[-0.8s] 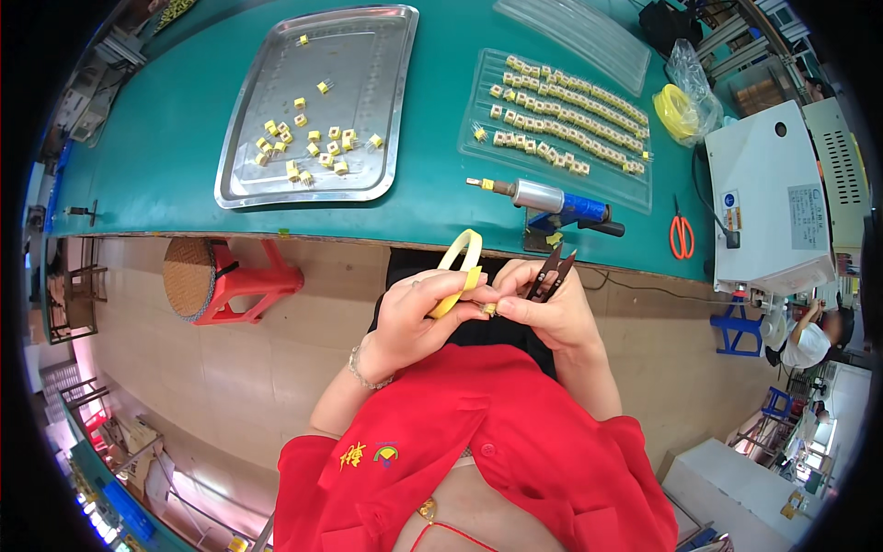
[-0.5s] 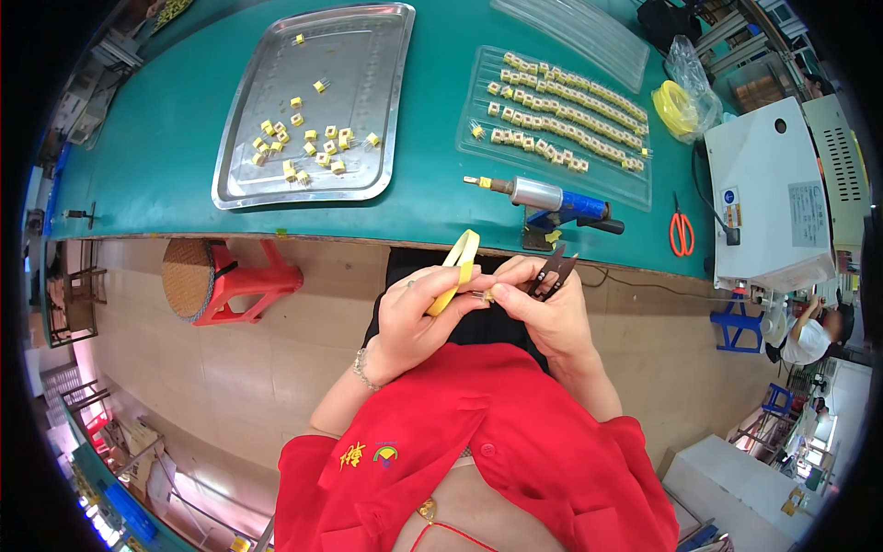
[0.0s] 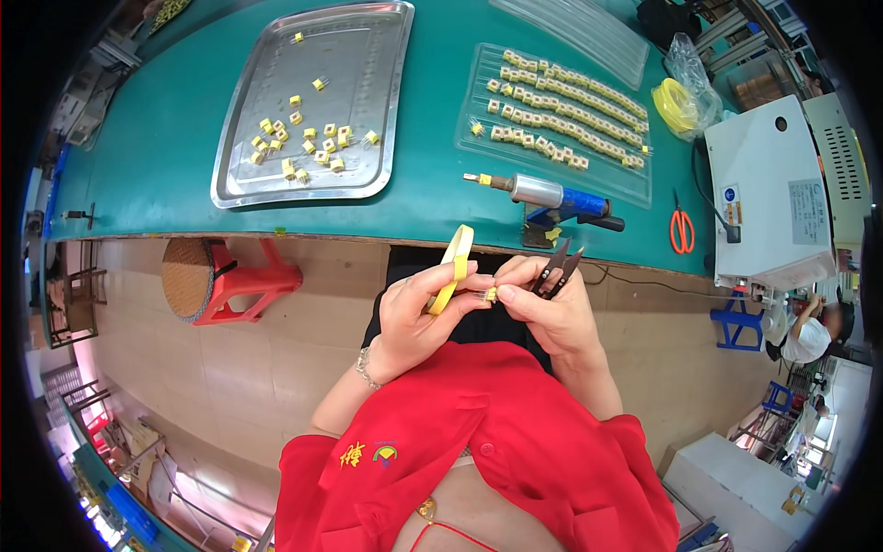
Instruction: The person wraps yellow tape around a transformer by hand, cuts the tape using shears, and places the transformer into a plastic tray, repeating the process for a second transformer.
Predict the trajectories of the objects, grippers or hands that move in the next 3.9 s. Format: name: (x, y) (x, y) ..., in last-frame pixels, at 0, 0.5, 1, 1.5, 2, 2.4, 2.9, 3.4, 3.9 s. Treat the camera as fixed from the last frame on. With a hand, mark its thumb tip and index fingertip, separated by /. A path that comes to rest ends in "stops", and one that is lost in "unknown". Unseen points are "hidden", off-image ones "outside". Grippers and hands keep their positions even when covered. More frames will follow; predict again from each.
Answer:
small yellow transformer: (490, 294) (488, 289) (476, 288) (480, 289) (481, 287) (484, 283) (486, 291) (478, 284) (472, 283)
black thread shears: (557, 269) (552, 270) (554, 284) (556, 293) (546, 280) (548, 268) stops
left hand: (478, 300)/(468, 265) (478, 294)/(476, 279) (467, 295)/(450, 247) (472, 296)/(459, 252) (474, 292)/(473, 275) (475, 294)/(474, 274) (472, 300)/(480, 282) (470, 291)/(465, 259) (464, 290)/(456, 246)

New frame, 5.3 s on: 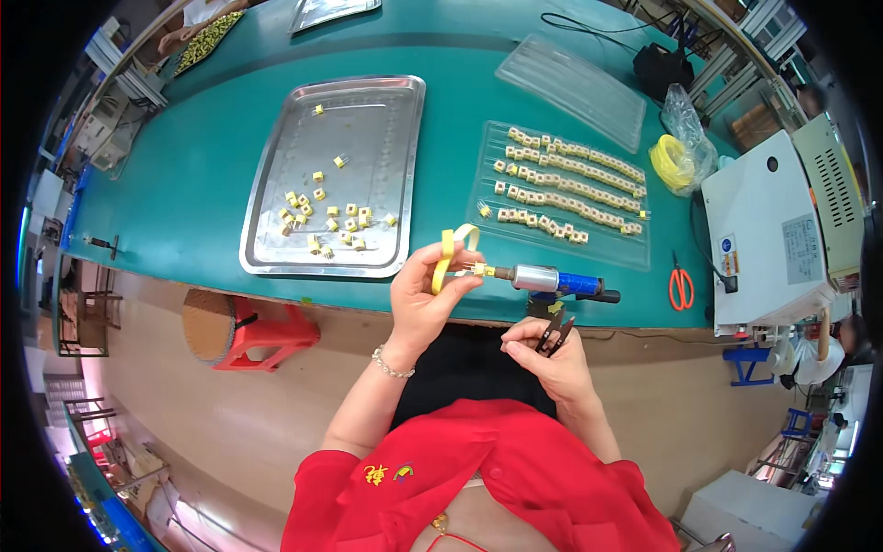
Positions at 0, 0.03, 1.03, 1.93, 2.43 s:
yellow tape roll: (453, 255) (448, 256) (476, 348) (479, 335) (490, 352)
black thread shears: (555, 334) (558, 335) (525, 376) (528, 246) hidden
left hand: (468, 278)/(454, 243) (467, 279)/(451, 241) (482, 359)/(487, 312) (483, 352)/(492, 306) (487, 367)/(502, 337)
right hand: (511, 349)/(509, 340) (512, 350)/(510, 340) (501, 349)/(502, 346) (499, 247)/(499, 246) (507, 230)/(511, 230)

